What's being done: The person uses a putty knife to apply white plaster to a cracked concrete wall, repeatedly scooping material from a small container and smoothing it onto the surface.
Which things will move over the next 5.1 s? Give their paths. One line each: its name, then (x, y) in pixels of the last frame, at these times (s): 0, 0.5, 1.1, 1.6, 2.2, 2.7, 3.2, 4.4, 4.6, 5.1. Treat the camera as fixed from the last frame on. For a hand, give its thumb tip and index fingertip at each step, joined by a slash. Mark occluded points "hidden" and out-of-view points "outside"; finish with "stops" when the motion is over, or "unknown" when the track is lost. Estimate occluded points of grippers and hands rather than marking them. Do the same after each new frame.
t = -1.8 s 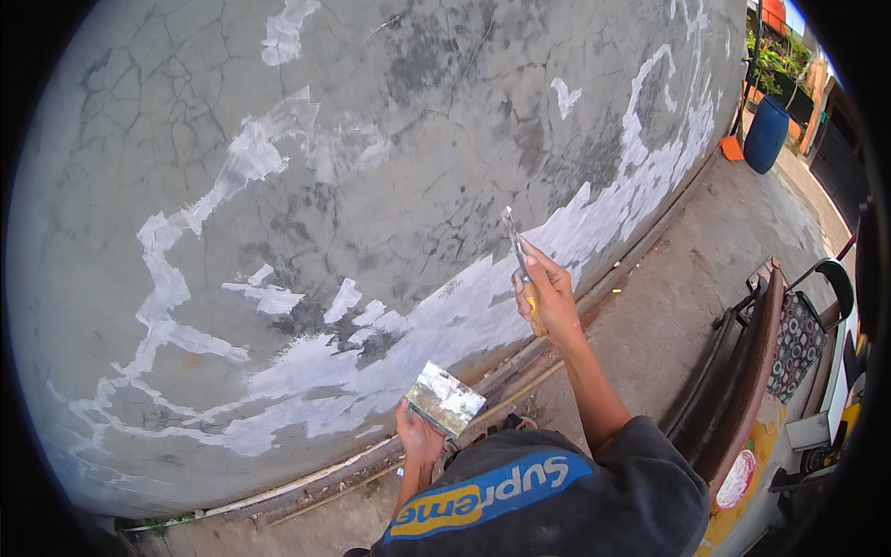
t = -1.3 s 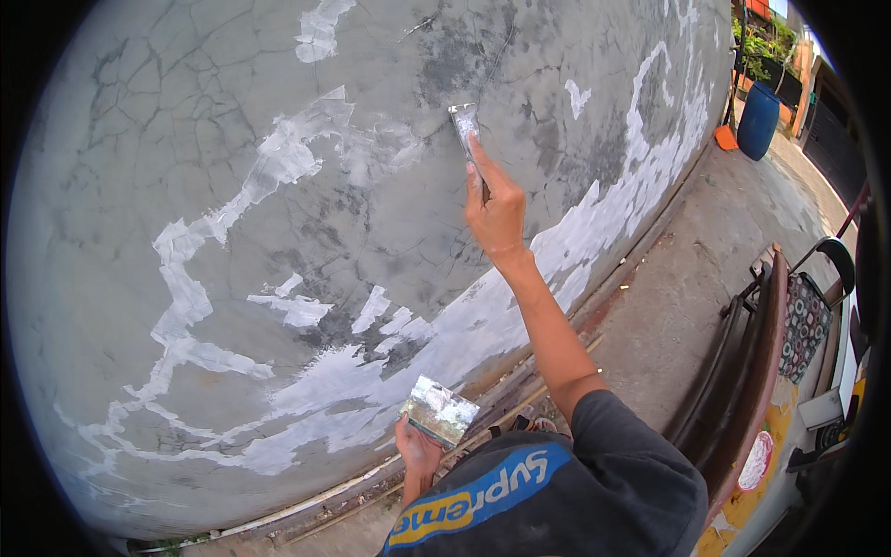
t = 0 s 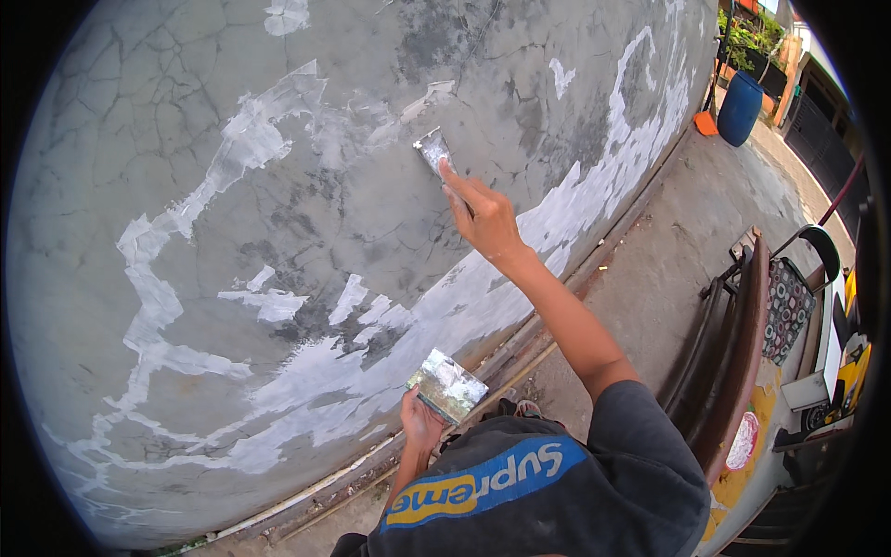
narrow putty knife with yellow handle: (445, 173) (446, 171) (449, 182) (450, 158) (466, 130) (461, 118) (467, 119) (480, 154) (514, 126) (493, 165)
wide metal scraper with plaster: (448, 387) (449, 386) (450, 384) (449, 380) (450, 375) (448, 375) (446, 374) (451, 368) stops
right hand: (449, 191)/(442, 158) (453, 192)/(442, 158) (456, 201)/(444, 167) (460, 183)/(449, 149) (480, 160)/(466, 125) (476, 151)/(461, 116) (479, 147)/(473, 118) (495, 168)/(488, 139) (520, 156)/(515, 125) (510, 192)/(499, 163)

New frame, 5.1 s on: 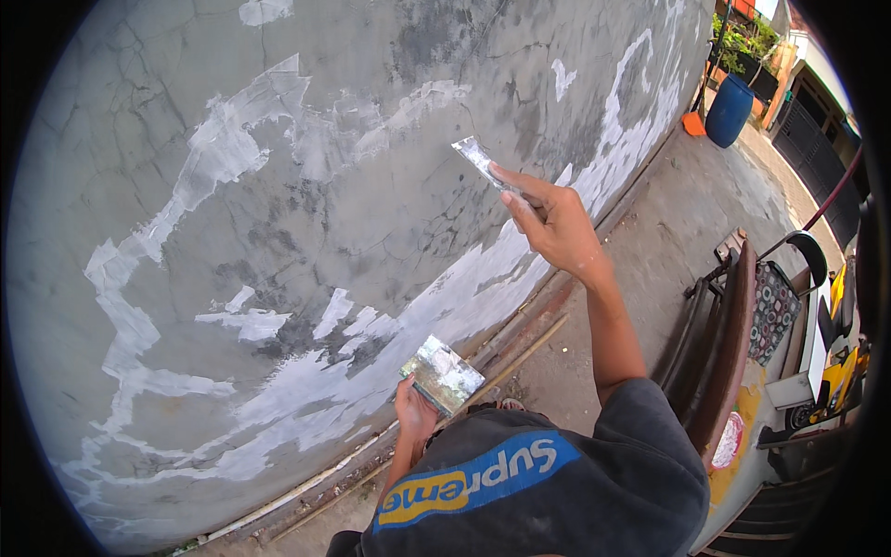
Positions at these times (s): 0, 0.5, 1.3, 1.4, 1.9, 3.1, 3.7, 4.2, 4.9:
narrow putty knife with yellow handle: (491, 171) (537, 345) (566, 316) (533, 341) (549, 336) (545, 344) (541, 349) (550, 346) (479, 159)
wide metal scraper with plaster: (443, 376) (452, 356) (493, 359) (495, 360) (486, 364) (493, 380) (488, 373) (490, 385) (444, 399)
left hand: (408, 375)/(428, 358) (417, 341)/(444, 336) (466, 351)/(475, 342) (472, 354)/(480, 345) (457, 358)/(463, 348) (469, 369)/(459, 369) (464, 365)/(463, 366) (469, 372)/(471, 370) (418, 396)/(423, 390)
right hand: (509, 201)/(498, 169) (539, 335)/(533, 352) (573, 331)/(555, 318) (558, 345)/(533, 334) (564, 344)/(543, 335) (563, 338)/(554, 332) (557, 345)/(548, 340) (560, 346)/(541, 346) (479, 188)/(479, 156)

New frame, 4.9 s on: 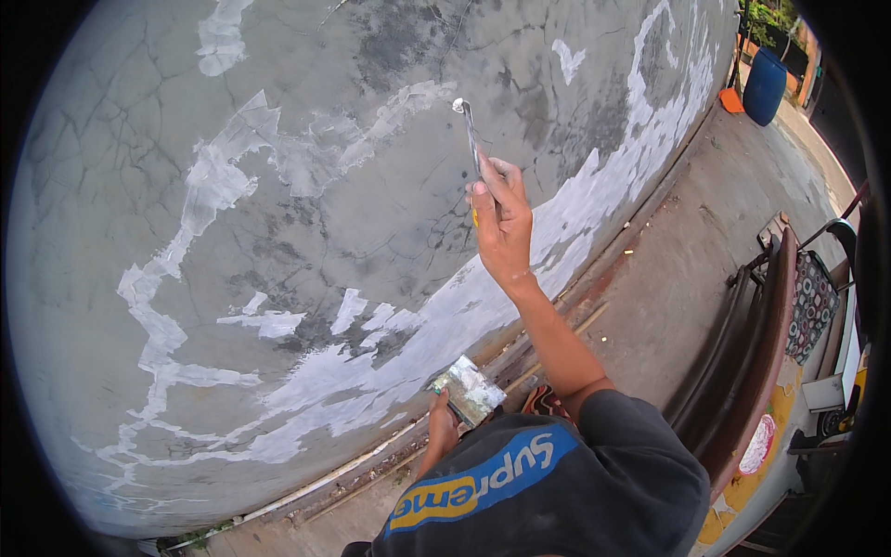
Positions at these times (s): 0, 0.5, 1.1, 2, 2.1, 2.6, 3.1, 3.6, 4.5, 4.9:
narrow putty knife with yellow handle: (475, 156) (465, 156) (493, 142) (490, 153) (495, 151) (461, 171) (488, 164) (500, 144) (504, 160) (502, 153)
right hand: (476, 186)/(475, 152) (479, 192)/(467, 150) (507, 183)/(493, 138) (499, 175)/(493, 140) (506, 178)/(498, 142) (467, 204)/(471, 166) (502, 188)/(499, 152) (508, 171)/(505, 139) (507, 184)/(510, 149) (508, 186)/(508, 154)

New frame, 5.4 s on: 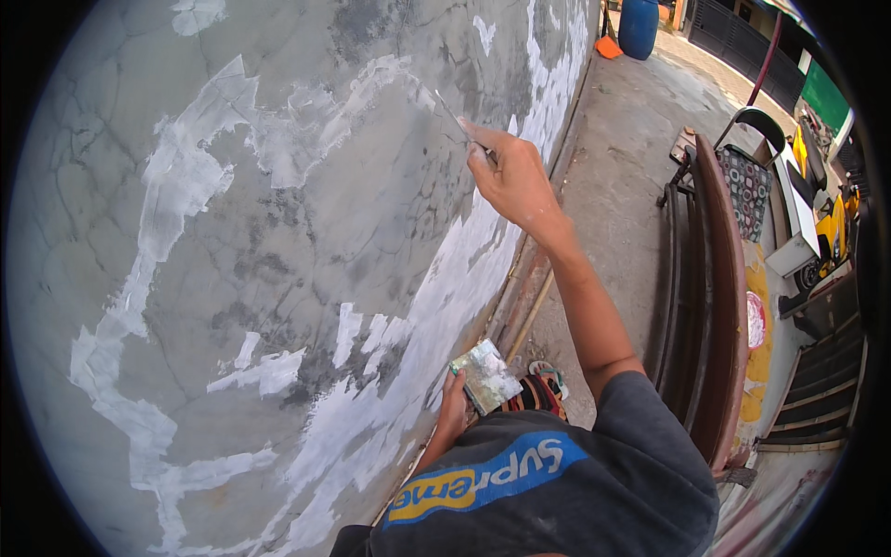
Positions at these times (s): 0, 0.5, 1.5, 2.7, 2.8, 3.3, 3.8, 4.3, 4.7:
narrow putty knife with yellow handle: (462, 130) (475, 124) (476, 133) (450, 139) (461, 143) (490, 145) (473, 164) (454, 187) (464, 177)
right hand: (472, 155)/(463, 123) (486, 146)/(476, 114) (490, 157)/(475, 133) (462, 164)/(451, 142) (474, 173)/(465, 151) (490, 166)/(487, 144) (473, 183)/(469, 154) (461, 205)/(457, 177) (479, 188)/(466, 169)

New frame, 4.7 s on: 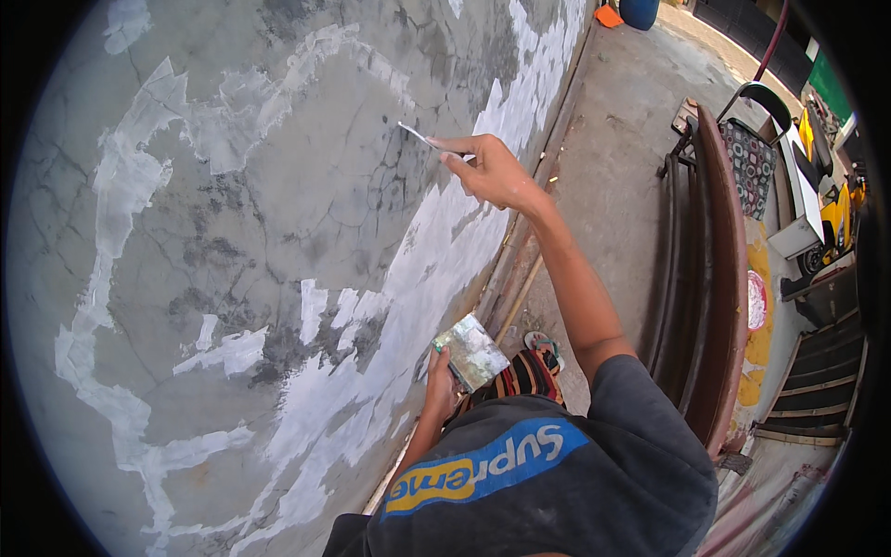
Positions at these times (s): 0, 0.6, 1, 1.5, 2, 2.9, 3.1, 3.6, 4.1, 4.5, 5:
narrow putty knife with yellow handle: (432, 145) (443, 117) (444, 129) (446, 122) (446, 125) (473, 256) (510, 316) (521, 320) (568, 304) (531, 228) (445, 137)
wide metal scraper with plaster: (471, 352) (473, 349) (474, 351) (471, 349) (471, 347) (452, 358) (453, 352) (482, 346) (495, 350) (485, 403) (436, 400)
left hand: (444, 346)/(450, 336) (447, 342)/(452, 332) (446, 345)/(453, 335) (443, 344)/(451, 334) (444, 341)/(450, 331) (424, 350)/(430, 339) (428, 349)/(432, 332) (460, 346)/(435, 332) (474, 361)/(452, 350) (462, 412)/(465, 392) (408, 407)/(417, 388)
right hand: (446, 155)/(435, 137) (446, 141)/(439, 120) (453, 148)/(444, 127) (451, 139)/(447, 119) (448, 143)/(442, 121) (483, 265)/(465, 250) (526, 322)/(507, 309) (554, 314)/(527, 312) (589, 293)/(565, 295) (535, 219)/(516, 212) (447, 155)/(444, 130)

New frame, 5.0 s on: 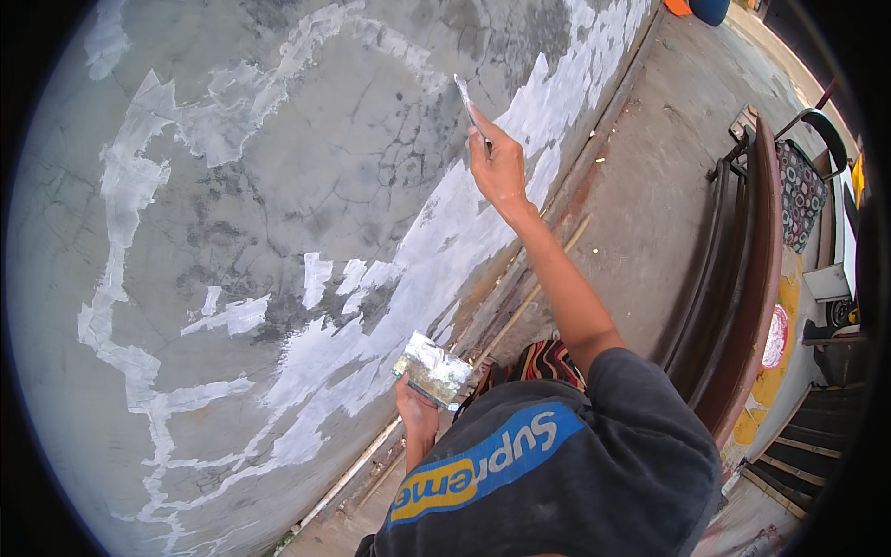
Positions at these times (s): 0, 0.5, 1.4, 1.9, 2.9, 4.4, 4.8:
narrow putty knife with yellow handle: (472, 114) (476, 117) (459, 128) (461, 141) (476, 112) (472, 105) (491, 108)
wide metal scraper with plaster: (434, 372) (441, 347) (461, 346) (464, 354) (465, 345) (471, 347) (457, 338)
left hand: (405, 374)/(418, 356) (413, 342)/(432, 330) (431, 346)/(446, 331) (436, 353)/(447, 339) (437, 343)/(451, 329) (443, 345)/(456, 330) (429, 334)/(443, 321)
right hand: (472, 133)/(472, 106) (481, 138)/(473, 118) (466, 149)/(457, 125) (462, 165)/(459, 135) (486, 136)/(476, 110) (475, 116)/(481, 97) (495, 130)/(489, 110)

